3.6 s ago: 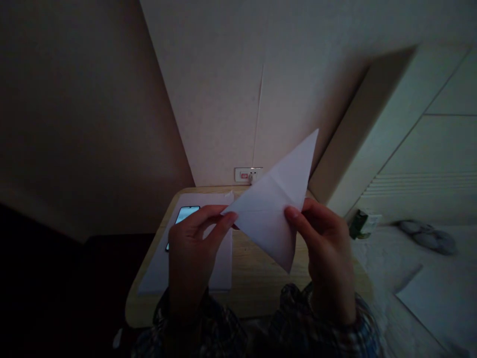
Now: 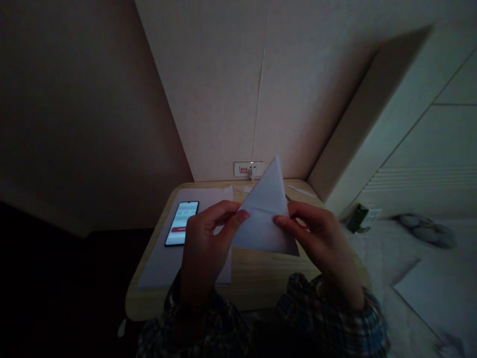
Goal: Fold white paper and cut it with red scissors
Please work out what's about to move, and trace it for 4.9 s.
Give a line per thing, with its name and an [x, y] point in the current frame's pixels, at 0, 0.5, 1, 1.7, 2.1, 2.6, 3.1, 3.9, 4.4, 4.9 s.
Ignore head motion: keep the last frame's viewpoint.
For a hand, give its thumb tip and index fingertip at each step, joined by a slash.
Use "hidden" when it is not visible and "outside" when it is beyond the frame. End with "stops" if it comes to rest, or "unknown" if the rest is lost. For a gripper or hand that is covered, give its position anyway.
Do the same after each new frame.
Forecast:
folded white paper triangle: [267, 214] [250, 219] [248, 226] [245, 231] [270, 191] [262, 198] [267, 198] [271, 195] [267, 188] [263, 189]
left hand: [245, 211]/[248, 214] [236, 205]/[236, 205] [234, 202]/[230, 195] [225, 198]/[223, 197] [241, 202]/[240, 200] [232, 201]/[228, 204] [235, 200]/[233, 201] [220, 195]/[225, 198] [273, 224]/[271, 218] [270, 219]/[265, 217]
right hand: [274, 216]/[281, 230] [264, 222]/[279, 236] [261, 224]/[275, 239] [262, 222]/[271, 238] [283, 201]/[283, 216] [280, 203]/[278, 215] [282, 206]/[281, 217] [285, 201]/[287, 219] [283, 197]/[283, 214] [281, 201]/[280, 206]

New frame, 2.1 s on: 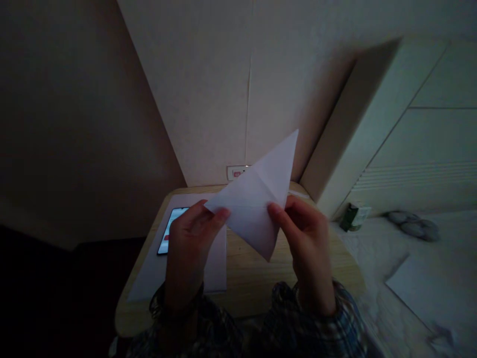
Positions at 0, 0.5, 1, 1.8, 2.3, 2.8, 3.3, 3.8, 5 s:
folded white paper triangle: [259, 198] [252, 205] [256, 205] [260, 201] [256, 194] [252, 196] [243, 201] [248, 200] [238, 208]
left hand: [231, 210]/[229, 208] [222, 208]/[218, 212] [225, 208]/[222, 209] [209, 203]/[215, 206] [263, 230]/[261, 224] [260, 225]/[256, 224] [217, 205]/[214, 208] [226, 210]/[219, 211] [241, 219]/[236, 222]
right hand: [271, 207]/[272, 222] [269, 208]/[267, 221] [271, 212]/[270, 223] [273, 207]/[276, 225] [271, 203]/[272, 219] [270, 207]/[269, 212] [265, 211]/[264, 220] [267, 209]/[265, 217] [255, 219]/[258, 228]

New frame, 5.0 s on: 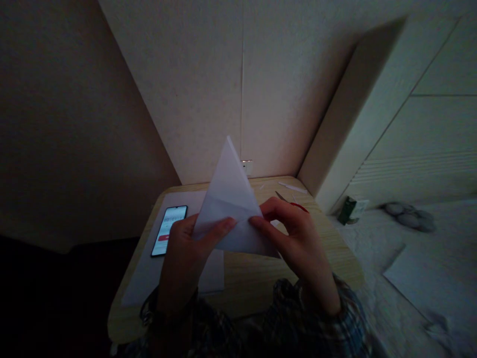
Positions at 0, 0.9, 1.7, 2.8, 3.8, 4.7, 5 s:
folded white paper triangle: [231, 206] [237, 212] [236, 228] [223, 240] [235, 211] [232, 205] [229, 205]
left hand: [235, 218]/[230, 221] [236, 219]/[233, 219] [220, 215]/[222, 225] [202, 207]/[196, 208] [209, 210]/[206, 216] [211, 211]/[205, 214] [206, 208]/[200, 215]
right hand: [250, 218]/[254, 227] [254, 215]/[258, 229] [251, 222]/[259, 235] [242, 232]/[250, 245] [249, 210]/[252, 223] [248, 210]/[249, 218] [245, 213]/[248, 225]

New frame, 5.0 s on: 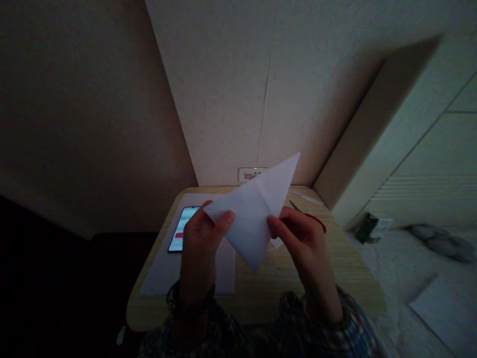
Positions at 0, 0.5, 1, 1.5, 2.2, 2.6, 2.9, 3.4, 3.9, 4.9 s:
folded white paper triangle: [253, 210] [253, 209] [249, 211] [216, 197] [213, 202] [215, 202] [221, 204] [228, 209] [236, 209] [240, 210]
red-handled scissors: [307, 216] [307, 216] [307, 216] [307, 216] [303, 220] [304, 221] [288, 204] [273, 201] [265, 208] [269, 210]
left hand: [234, 211]/[228, 216] [237, 211]/[232, 204] [245, 215]/[241, 208] [216, 204]/[203, 193] [210, 208]/[197, 199] [214, 207]/[200, 195] [219, 207]/[208, 197] [228, 211]/[218, 199] [239, 214]/[230, 200] [229, 207]/[228, 203]
right hand: [268, 219]/[270, 231] [265, 221]/[268, 233] [260, 225]/[262, 236] [292, 221]/[291, 220] [309, 228]/[310, 226] [307, 226]/[309, 225] [292, 215]/[288, 211] [266, 220]/[271, 207] [253, 217]/[270, 215] [256, 221]/[272, 217]

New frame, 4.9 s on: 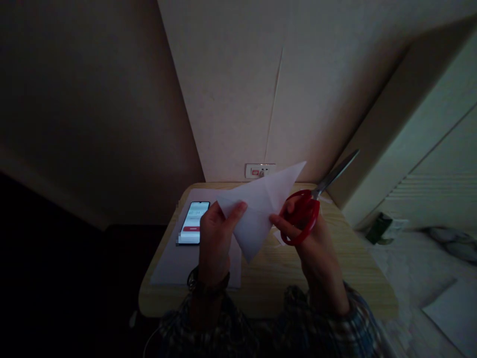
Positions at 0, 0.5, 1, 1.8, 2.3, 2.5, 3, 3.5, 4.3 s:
folded white paper triangle: [256, 204] [260, 209] [263, 210] [264, 212] [263, 213] [266, 211] [267, 207] stops
left hand: [245, 201]/[243, 197] [228, 198]/[230, 199] [232, 200]/[232, 205] [242, 204]/[240, 204] [239, 202]/[240, 203] [243, 201]/[243, 202] [249, 204]/[246, 204] [251, 205]/[248, 201] [260, 208]/[257, 202]

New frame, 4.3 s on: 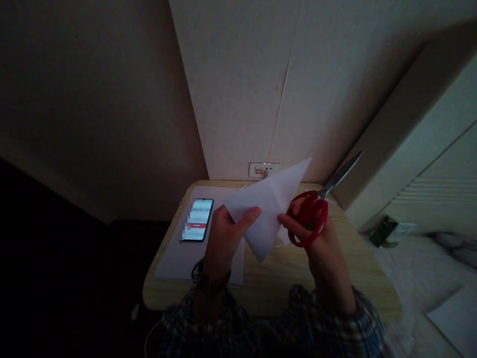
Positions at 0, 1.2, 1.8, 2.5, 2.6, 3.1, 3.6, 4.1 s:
folded white paper triangle: [266, 206] [244, 197] [234, 192] [245, 197] [246, 198] [249, 198] [255, 200] [275, 214]
red-handled scissors: [319, 201] [333, 205] [318, 206] [327, 212] [334, 212] [355, 219] [340, 221] [311, 218]
left hand: [261, 207]/[259, 201] [235, 202]/[230, 197] [227, 199]/[222, 193] [235, 199]/[230, 192] [236, 198]/[231, 192] [239, 198]/[231, 189] [244, 199]/[237, 189] [266, 214]/[262, 204]
right hand: [279, 215]/[293, 214] [297, 213]/[307, 216] [302, 212]/[302, 211] [318, 213]/[311, 222] [322, 212]/[318, 225] [346, 213]/[334, 229] [319, 220]/[319, 227] [291, 216]/[294, 218]

